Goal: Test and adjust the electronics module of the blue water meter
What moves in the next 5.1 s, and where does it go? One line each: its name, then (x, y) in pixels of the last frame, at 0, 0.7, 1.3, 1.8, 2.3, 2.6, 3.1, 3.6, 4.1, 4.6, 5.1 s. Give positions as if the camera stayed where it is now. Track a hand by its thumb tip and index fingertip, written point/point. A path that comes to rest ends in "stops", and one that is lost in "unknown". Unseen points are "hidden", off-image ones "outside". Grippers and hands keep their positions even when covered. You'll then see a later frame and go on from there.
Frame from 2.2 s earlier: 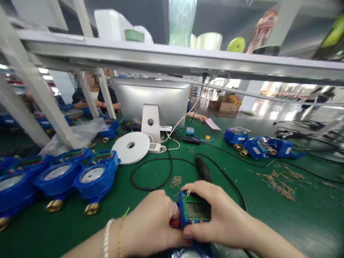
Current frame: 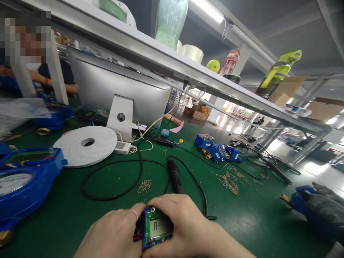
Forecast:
blue water meter with open LCD module: (157, 240) outside outside outside outside outside outside (145, 257) (146, 257) (156, 257) (160, 253)
left hand: (133, 227)/(145, 214) (152, 252)/(150, 218) (155, 235)/(146, 210) (144, 243)/(145, 219) (140, 226)/(138, 233) (134, 232)/(135, 231) (133, 236)/(141, 230) (130, 237)/(138, 237) (134, 237)/(140, 227) (146, 250)/(153, 213) (144, 249)/(155, 215)
right hand: outside/(146, 212) (149, 245)/(147, 205) (147, 245)/(148, 204) (150, 247)/(150, 207) (149, 246)/(147, 207) (150, 248)/(148, 209) (153, 245)/(150, 207) (147, 250)/(147, 209) (147, 257)/(146, 205) (177, 218)/(158, 192) (184, 215)/(171, 202)

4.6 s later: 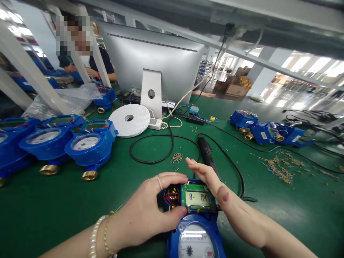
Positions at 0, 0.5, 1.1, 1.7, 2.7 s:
blue water meter with open LCD module: (195, 219) (197, 216) (199, 213) stops
left hand: (183, 209)/(188, 182) (181, 207)/(189, 184) (183, 209)/(188, 185) (184, 213)/(188, 183) (191, 209)/(190, 180)
right hand: (219, 192)/(193, 164) (222, 190)/(205, 175) (218, 198)/(205, 177) (212, 206)/(201, 180) (225, 203)/(204, 178)

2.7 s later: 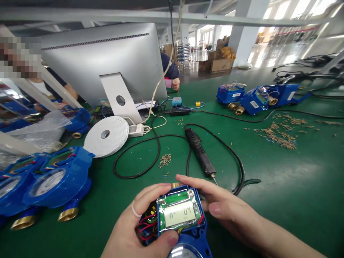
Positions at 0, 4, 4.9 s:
blue water meter with open LCD module: (180, 231) (185, 225) (188, 225)
right hand: (209, 210)/(185, 182) (201, 216)/(183, 184) (204, 213)/(187, 186)

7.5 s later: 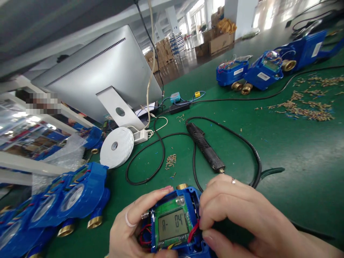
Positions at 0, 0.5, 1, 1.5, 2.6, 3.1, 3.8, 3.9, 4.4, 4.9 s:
blue water meter with open LCD module: (176, 242) (177, 240) (176, 240) (176, 241) (177, 248) stops
left hand: (176, 250)/(164, 193) (178, 254)/(166, 194) (181, 252)/(169, 195) (181, 248)/(168, 194) (183, 256)/(168, 195) (182, 256)/(168, 195) (171, 238)/(177, 220) (169, 237)/(186, 233) (174, 242)/(193, 244) (163, 235)/(191, 241)
right hand: (208, 223)/(203, 233) (209, 215)/(205, 232) (209, 219)/(201, 228) (204, 220)/(204, 231) (202, 228)/(206, 233) (200, 227)/(207, 229) (198, 233)/(203, 212) (197, 233)/(202, 212) (197, 234)/(202, 212) (198, 222)/(199, 212)

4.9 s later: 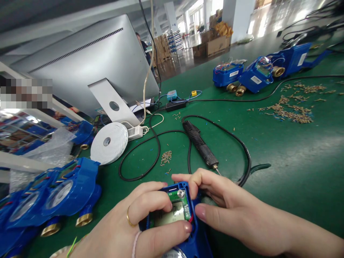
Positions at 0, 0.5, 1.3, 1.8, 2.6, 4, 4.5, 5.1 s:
blue water meter with open LCD module: (175, 237) (176, 239) (184, 242) (180, 242) (174, 246) outside outside outside
left hand: (159, 226)/(187, 230) (167, 225)/(188, 228) (173, 229)/(199, 225) (174, 237)/(198, 224) (169, 241)/(167, 196) outside/(143, 246) (164, 244)/(139, 243) (159, 227)/(151, 191)
right hand: (194, 211)/(196, 203) (193, 219)/(195, 198) (204, 203)/(179, 177) (197, 226)/(180, 178) (193, 226)/(177, 172) (142, 245)/(142, 197) (143, 242)/(141, 197) (148, 242)/(140, 201)

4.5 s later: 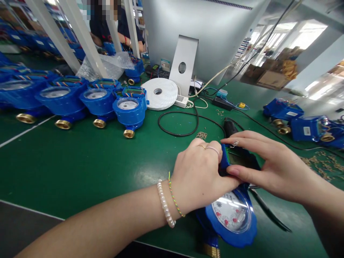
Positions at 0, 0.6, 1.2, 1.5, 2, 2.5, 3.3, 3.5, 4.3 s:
left hand: (238, 177)/(219, 167) (223, 169)/(223, 147) (233, 176)/(231, 147) (221, 169)/(222, 148) (228, 168)/(222, 149) (212, 163)/(223, 154) (220, 172)/(211, 177) (219, 168)/(210, 174) (208, 161)/(211, 165)
right hand: (227, 167)/(223, 145) (227, 170)/(222, 147) (228, 169)/(224, 147) (230, 171)/(225, 148) (228, 173)/(224, 148) (231, 180)/(228, 149) (230, 179)/(227, 148) (230, 180)/(228, 148) (227, 178)/(225, 148)

